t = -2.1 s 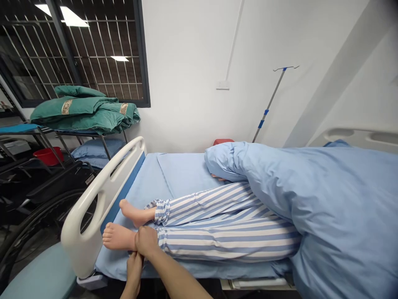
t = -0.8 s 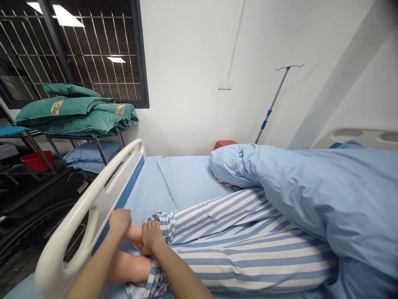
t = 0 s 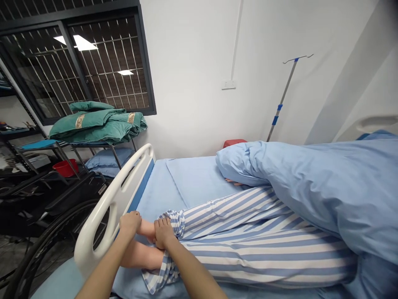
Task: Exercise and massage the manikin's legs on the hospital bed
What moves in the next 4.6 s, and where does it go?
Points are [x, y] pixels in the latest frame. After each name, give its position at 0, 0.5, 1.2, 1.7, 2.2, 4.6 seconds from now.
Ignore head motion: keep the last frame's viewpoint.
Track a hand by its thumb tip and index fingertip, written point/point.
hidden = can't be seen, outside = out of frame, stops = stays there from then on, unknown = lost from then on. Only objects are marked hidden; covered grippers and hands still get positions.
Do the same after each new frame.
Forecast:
right hand: [155, 240]/[157, 222] [154, 239]/[157, 221] [155, 239]/[156, 222] [156, 237]/[157, 221] [154, 232]/[157, 218] [147, 275]/[148, 246]

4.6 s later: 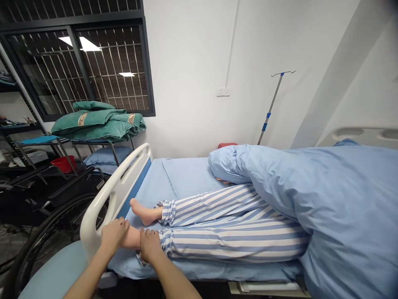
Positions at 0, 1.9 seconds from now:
right hand: [140, 254]/[142, 231] [144, 222]/[145, 211]

